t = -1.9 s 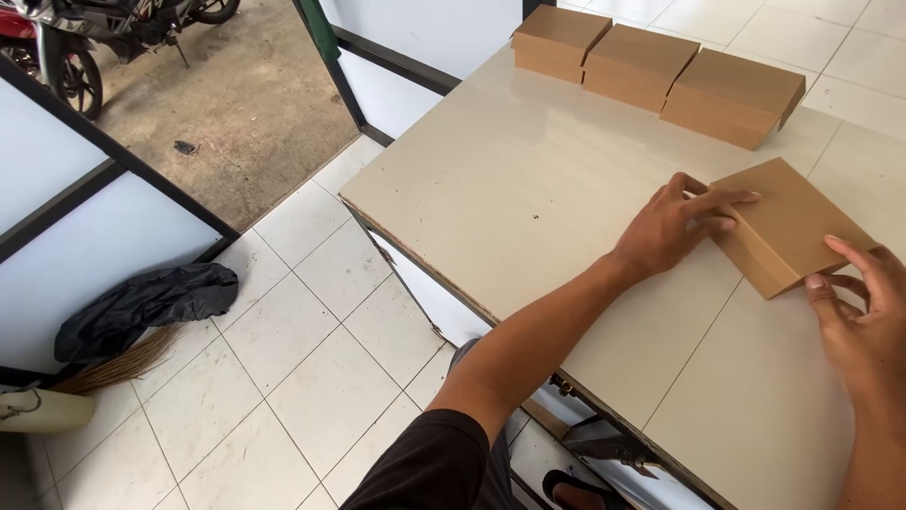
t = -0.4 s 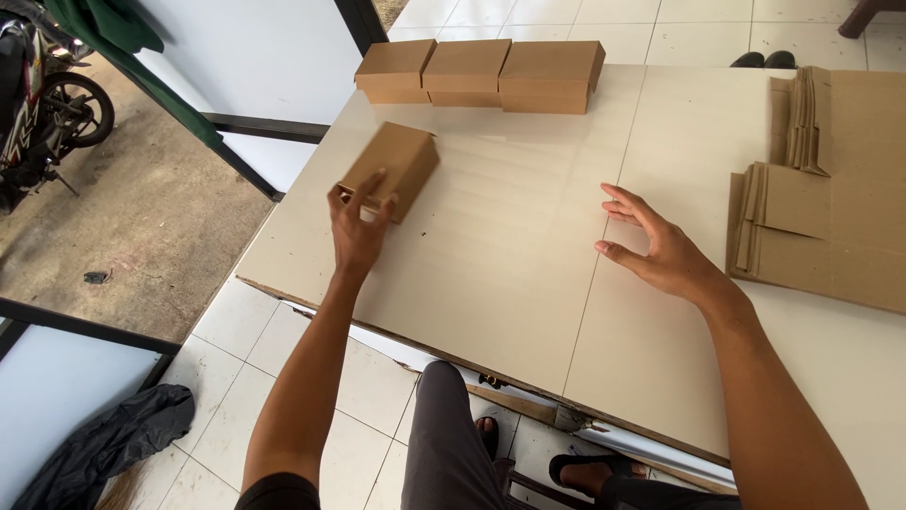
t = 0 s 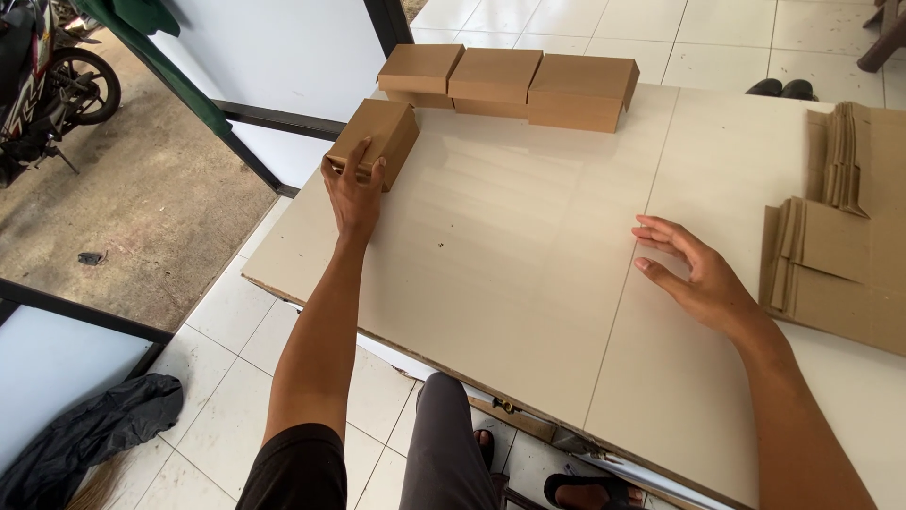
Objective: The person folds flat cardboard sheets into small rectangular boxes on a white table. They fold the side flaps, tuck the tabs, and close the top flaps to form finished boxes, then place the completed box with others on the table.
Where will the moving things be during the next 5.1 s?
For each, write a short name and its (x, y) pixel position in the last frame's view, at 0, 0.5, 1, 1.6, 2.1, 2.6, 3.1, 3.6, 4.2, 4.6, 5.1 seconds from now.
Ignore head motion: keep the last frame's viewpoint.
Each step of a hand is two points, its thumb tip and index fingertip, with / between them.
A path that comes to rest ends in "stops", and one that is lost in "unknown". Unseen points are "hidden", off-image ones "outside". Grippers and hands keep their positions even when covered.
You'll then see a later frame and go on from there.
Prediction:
folded brown cardboard box: (374, 142) (369, 124) (369, 122) stops
flat die-cut cardboard sheet: (866, 241) (866, 241) (866, 241) (866, 241) (866, 241) (866, 241) outside (852, 248) (631, 303) (635, 303) (640, 308)
left hand: (381, 160)/(368, 140) (372, 142)/(362, 122) (362, 137)/(363, 133) (367, 134)/(358, 120) (376, 143)/(358, 122) (365, 138)/(331, 114) (605, 205)/(618, 176) (602, 183)/(620, 178) (570, 169)/(584, 160) (599, 199)/(601, 180) (626, 232)/(626, 199)
right hand: (642, 265)/(637, 222) (640, 256)/(629, 235) (641, 258)/(628, 238) (640, 256)/(626, 238) (639, 257)/(626, 237) (716, 221)/(707, 208) (791, 238)/(820, 233) (750, 210)/(753, 234) (685, 247)/(679, 225) (702, 237)/(718, 200) (688, 233)/(687, 211)

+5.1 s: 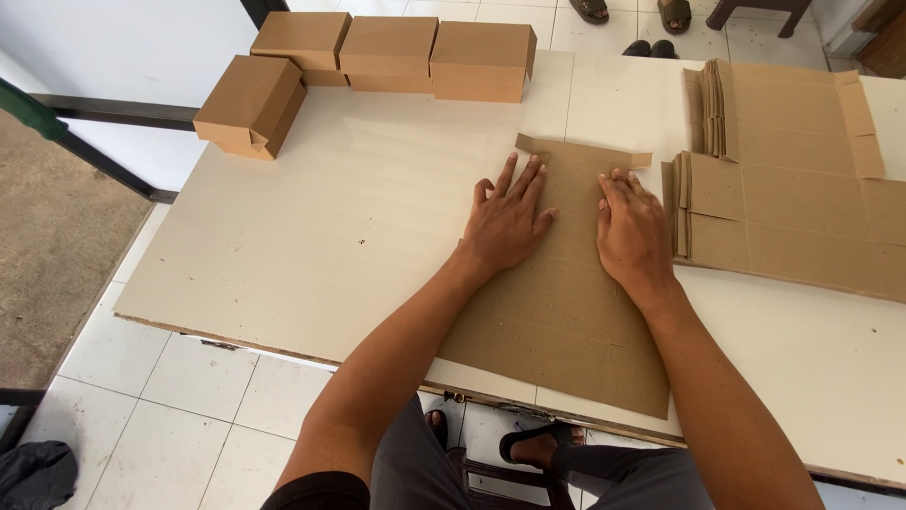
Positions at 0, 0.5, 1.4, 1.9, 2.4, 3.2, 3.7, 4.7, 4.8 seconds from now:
flat die-cut cardboard sheet: (569, 276) (566, 281) (552, 287) (551, 295) (554, 294) (561, 285) (558, 250) (562, 229) (563, 226)
left hand: (550, 207)/(544, 173) (566, 225)/(574, 210) (534, 186)/(529, 148) (539, 195)/(550, 180) (518, 200)/(510, 165) (523, 187)/(516, 188) (544, 207)/(523, 166) (555, 224)/(532, 195) (549, 236)/(540, 204)
right hand: (605, 200)/(601, 179) (584, 206)/(591, 210) (582, 211)/(579, 190) (576, 209)/(567, 177) (594, 204)/(609, 179) (615, 204)/(620, 172) (570, 216)/(584, 185) (562, 221)/(576, 199) (562, 224)/(569, 206)

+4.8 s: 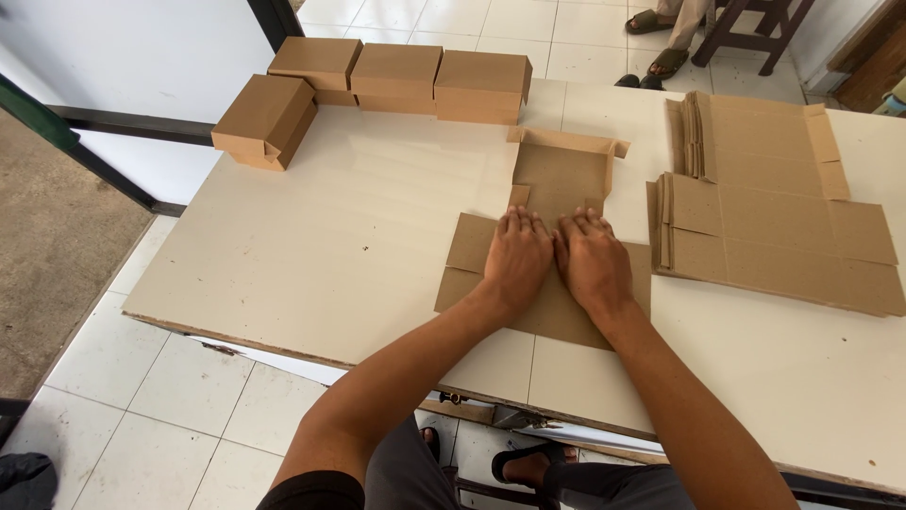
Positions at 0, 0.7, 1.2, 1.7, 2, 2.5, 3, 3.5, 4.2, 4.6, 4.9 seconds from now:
flat die-cut cardboard sheet: (555, 238) (551, 245) (549, 234) (546, 234) (546, 236) (547, 238) (550, 236) (549, 240) (543, 237) (536, 236) (536, 235)
left hand: (542, 248)/(533, 219) (493, 210)/(489, 211) (513, 217)/(526, 212) (495, 263)/(497, 226) (502, 279)/(510, 221) (515, 228)/(514, 217) (472, 217)/(465, 220) (472, 313)/(448, 266) (465, 275)/(448, 246) (498, 315)/(512, 295) (500, 318)/(513, 298)
right hand: (554, 237)/(561, 221) (591, 277)/(601, 212) (579, 247)/(577, 229) (572, 283)/(579, 223) (569, 293)/(577, 227) (576, 249)/(581, 222) (626, 229)/(624, 195) (620, 329)/(616, 280) (545, 357)/(551, 318) (542, 356)/(547, 316) (562, 339)/(603, 307)

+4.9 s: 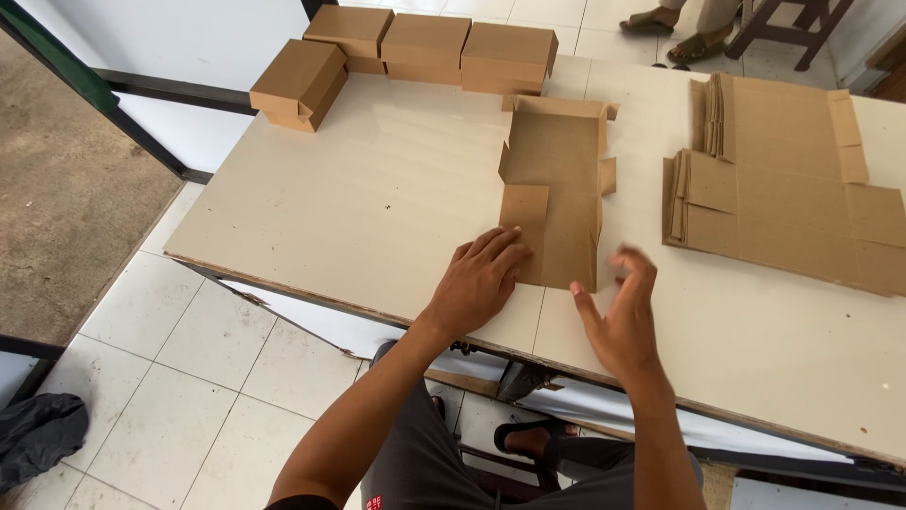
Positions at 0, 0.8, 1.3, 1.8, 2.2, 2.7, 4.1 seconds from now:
flat die-cut cardboard sheet: (553, 194) (565, 187) (565, 187) (576, 202) (580, 200) (579, 197) (564, 214)
left hand: (514, 269)/(528, 252) (520, 235)/(533, 211) (534, 239)/(537, 220) (552, 278)/(551, 276) (552, 265)/(559, 251) (524, 239)/(535, 207) (536, 201)/(541, 180)
right hand: (572, 288)/(613, 260) (573, 251)/(573, 227) (569, 251)/(568, 230) (575, 256)/(584, 265) (534, 251)/(528, 230) (577, 250)/(588, 231) (586, 205)/(587, 189)

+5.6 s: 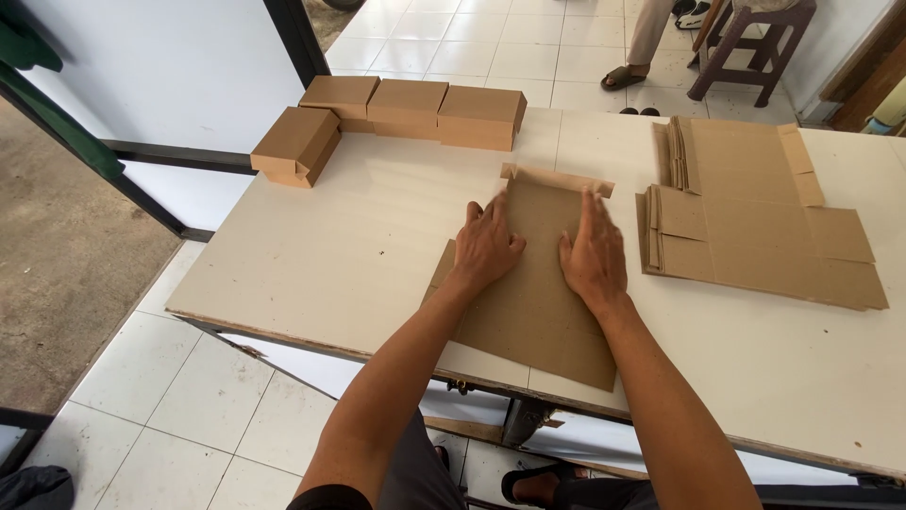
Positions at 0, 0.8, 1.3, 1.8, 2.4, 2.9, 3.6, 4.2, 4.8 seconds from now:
flat die-cut cardboard sheet: (542, 276) (538, 276) (539, 276) (539, 279) (543, 282) (544, 287) (513, 291) (473, 243) (478, 239)
left hand: (514, 242)/(502, 194) (543, 216)/(532, 188) (537, 223)/(530, 193) (535, 222)/(544, 202) (551, 200)/(561, 178) (535, 212)/(536, 194) (526, 258)/(516, 232) (543, 247)/(547, 224) (583, 266)/(566, 216)
right hand: (566, 235)/(585, 189) (558, 211)/(561, 190) (547, 216)/(554, 225) (557, 217)/(561, 199) (566, 217)/(564, 205) (554, 217)/(562, 194) (565, 212)/(577, 207) (602, 221)/(603, 213) (595, 220)/(596, 189)

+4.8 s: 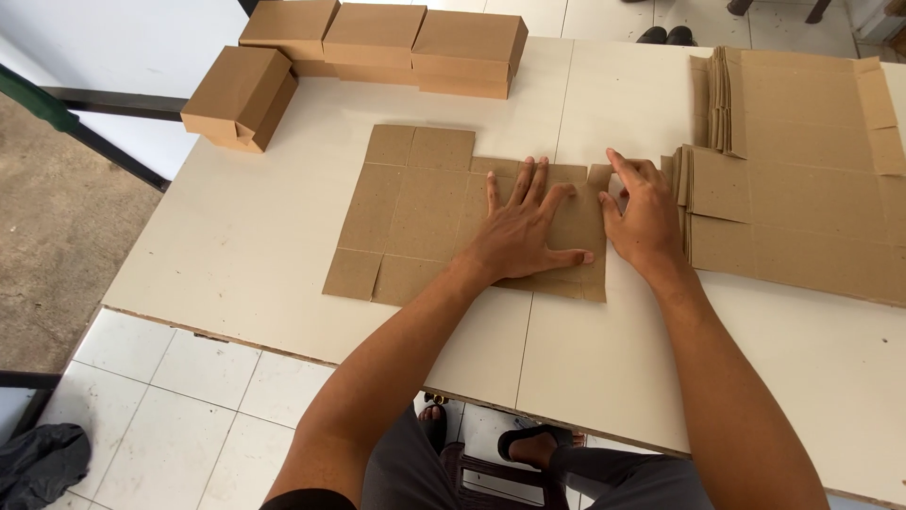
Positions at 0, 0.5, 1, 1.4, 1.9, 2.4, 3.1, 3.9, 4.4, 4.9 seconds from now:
left hand: (588, 259)/(570, 193) (576, 242)/(566, 177) (577, 231)/(566, 171) (572, 231)/(567, 176) (556, 198)/(560, 151) (559, 211)/(579, 193) (519, 194)/(526, 171) (555, 211)/(564, 181) (537, 206)/(558, 182) (534, 214)/(560, 189)
right hand: (606, 196)/(611, 155) (598, 222)/(596, 216) (594, 293)/(577, 229) (574, 274)/(585, 222) (590, 239)/(592, 217) (575, 233)/(596, 171) (570, 238)/(603, 181) (572, 298)/(585, 288) (546, 262)/(561, 249) (555, 259)/(568, 235)

